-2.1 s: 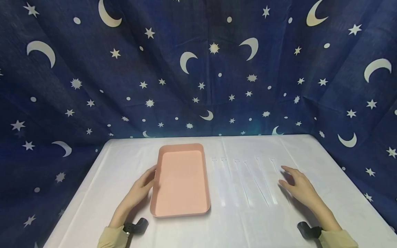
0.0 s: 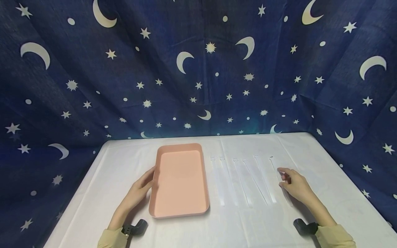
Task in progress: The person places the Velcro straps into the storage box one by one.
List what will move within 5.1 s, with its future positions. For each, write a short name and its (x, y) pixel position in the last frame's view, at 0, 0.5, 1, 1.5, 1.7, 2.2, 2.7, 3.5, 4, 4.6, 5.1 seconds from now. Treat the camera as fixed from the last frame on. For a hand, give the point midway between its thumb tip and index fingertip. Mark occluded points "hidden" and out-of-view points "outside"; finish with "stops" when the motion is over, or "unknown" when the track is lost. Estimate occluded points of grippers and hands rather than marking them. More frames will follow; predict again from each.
white Velcro strap: (280, 179) (281, 179) (280, 179) (278, 179) (276, 179) (269, 179) (257, 179) (230, 180) (215, 181) (197, 180) (183, 176)
right hand: (283, 177) (281, 177) (280, 174) (276, 171) (275, 170) (267, 169) (254, 168) (227, 171) (213, 173) (194, 171) (180, 167)

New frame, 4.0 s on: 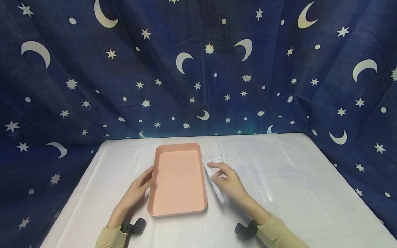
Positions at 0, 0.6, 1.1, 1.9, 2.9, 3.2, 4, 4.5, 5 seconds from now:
white Velcro strap: (213, 180) (196, 178) (182, 175) (170, 177) (167, 181) stops
right hand: (211, 172) (193, 170) (179, 166) (169, 169) (168, 178) (169, 179) (170, 181) (176, 181) (187, 180)

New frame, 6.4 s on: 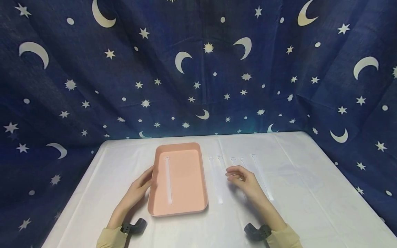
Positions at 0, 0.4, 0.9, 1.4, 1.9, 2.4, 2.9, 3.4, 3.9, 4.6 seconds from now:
right hand: (229, 175) (236, 173) (253, 169) (264, 170) (266, 175) (265, 176) (264, 176) (264, 174) (262, 169) (256, 168)

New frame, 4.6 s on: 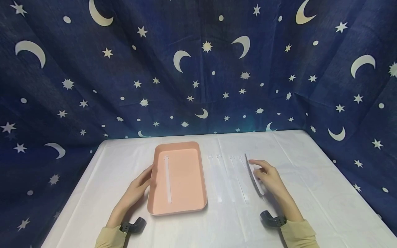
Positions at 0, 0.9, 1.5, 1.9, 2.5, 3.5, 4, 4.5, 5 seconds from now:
white Velcro strap: (255, 176) (242, 177) (226, 179) (219, 179) (203, 176) (179, 173) (175, 173) (174, 177) (175, 178)
right hand: (254, 166) (239, 169) (223, 173) (216, 173) (202, 171) (177, 167) (173, 171) (173, 175) (174, 176)

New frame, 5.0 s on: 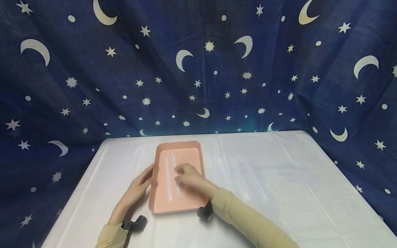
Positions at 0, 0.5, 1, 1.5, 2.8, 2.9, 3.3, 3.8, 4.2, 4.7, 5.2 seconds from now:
right hand: (175, 175) (174, 176) (176, 177) (183, 181) (216, 176) (219, 175) (230, 172) (245, 169) (254, 171) (254, 174) (255, 176)

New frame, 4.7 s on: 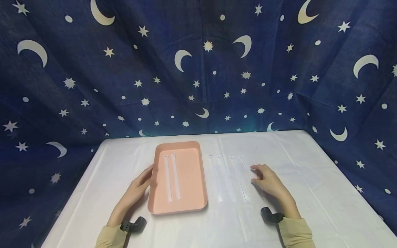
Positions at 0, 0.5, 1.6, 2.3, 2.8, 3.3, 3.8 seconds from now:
white Velcro strap: (252, 177) (252, 177) (251, 178) (246, 178) (240, 178) (228, 179) (213, 180)
right hand: (254, 174) (255, 176) (251, 174) (244, 170) (238, 170) (225, 169) (210, 170)

